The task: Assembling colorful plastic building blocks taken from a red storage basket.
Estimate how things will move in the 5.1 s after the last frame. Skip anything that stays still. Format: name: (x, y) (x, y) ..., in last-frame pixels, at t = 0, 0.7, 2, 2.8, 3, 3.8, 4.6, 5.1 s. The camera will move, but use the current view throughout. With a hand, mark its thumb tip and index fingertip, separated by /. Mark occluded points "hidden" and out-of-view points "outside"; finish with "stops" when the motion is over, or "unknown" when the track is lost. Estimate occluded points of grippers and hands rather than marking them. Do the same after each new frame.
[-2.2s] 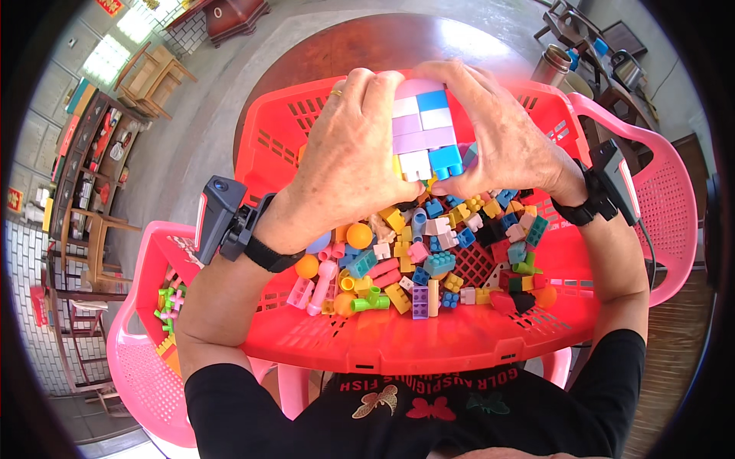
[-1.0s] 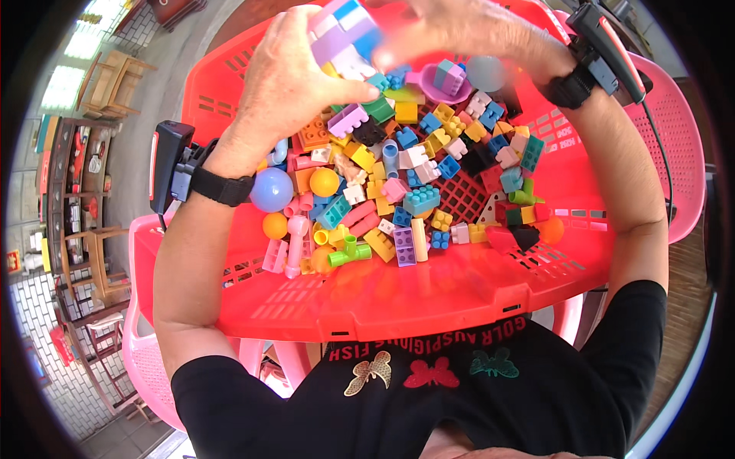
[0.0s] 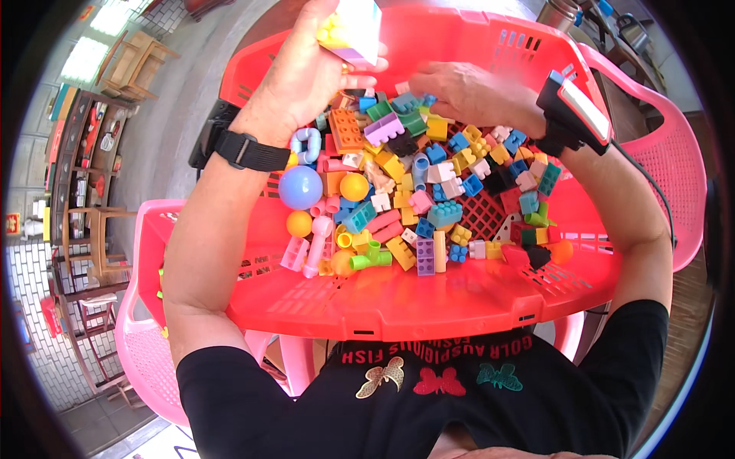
multicolored stacked block assembly: (353, 31) (351, 28) (390, 80) (406, 100) (409, 94) (396, 104) (397, 97) (395, 54)
small teal building block: hidden (420, 68) (404, 25) (418, 46) (419, 52) (407, 58) (412, 59) (376, 6)
left hand: outside/(376, 15) (340, 11)/(370, 24) (363, 29)/(421, 76) (415, 104)/(411, 99) (418, 96)/(414, 83) (405, 110)/(394, 86) (416, 106)/(405, 80) (395, 33)/(409, 30)
right hand: (444, 117)/(424, 100) (437, 76)/(421, 60) (439, 38)/(396, 10) (430, 62)/(416, 33) (430, 68)/(415, 42) (421, 72)/(416, 48) (422, 80)/(402, 56) (427, 99)/outside

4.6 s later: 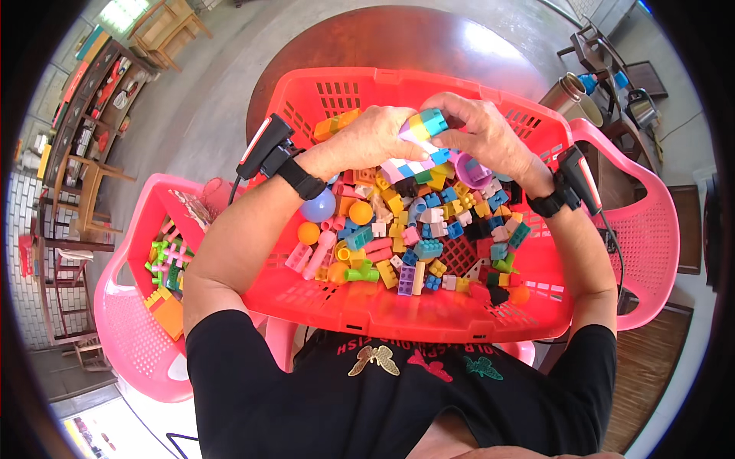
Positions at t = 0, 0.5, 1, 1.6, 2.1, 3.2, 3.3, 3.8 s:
multicolored stacked block assembly: (413, 149) (422, 117) (434, 118) (436, 130) (434, 129) (434, 120) (440, 119) (431, 166)
small teal building block: (433, 122) (419, 72) (425, 77) (431, 92) (430, 89) (429, 77) (439, 80) (416, 167)
left hand: (426, 160)/(422, 135) (427, 103)/(438, 98) (423, 160)/(415, 57) (430, 161)/(429, 71) (430, 160)/(430, 68) (427, 153)/(420, 60) (431, 159)/(431, 67) (417, 213)/(439, 179)
right hand: (437, 142)/(426, 118) (436, 156)/(442, 63) (453, 149)/(447, 65) (445, 173)/(444, 70) (445, 167)/(443, 74) (454, 113)/(448, 74) (454, 117)/(448, 90) (449, 174)/(425, 141)

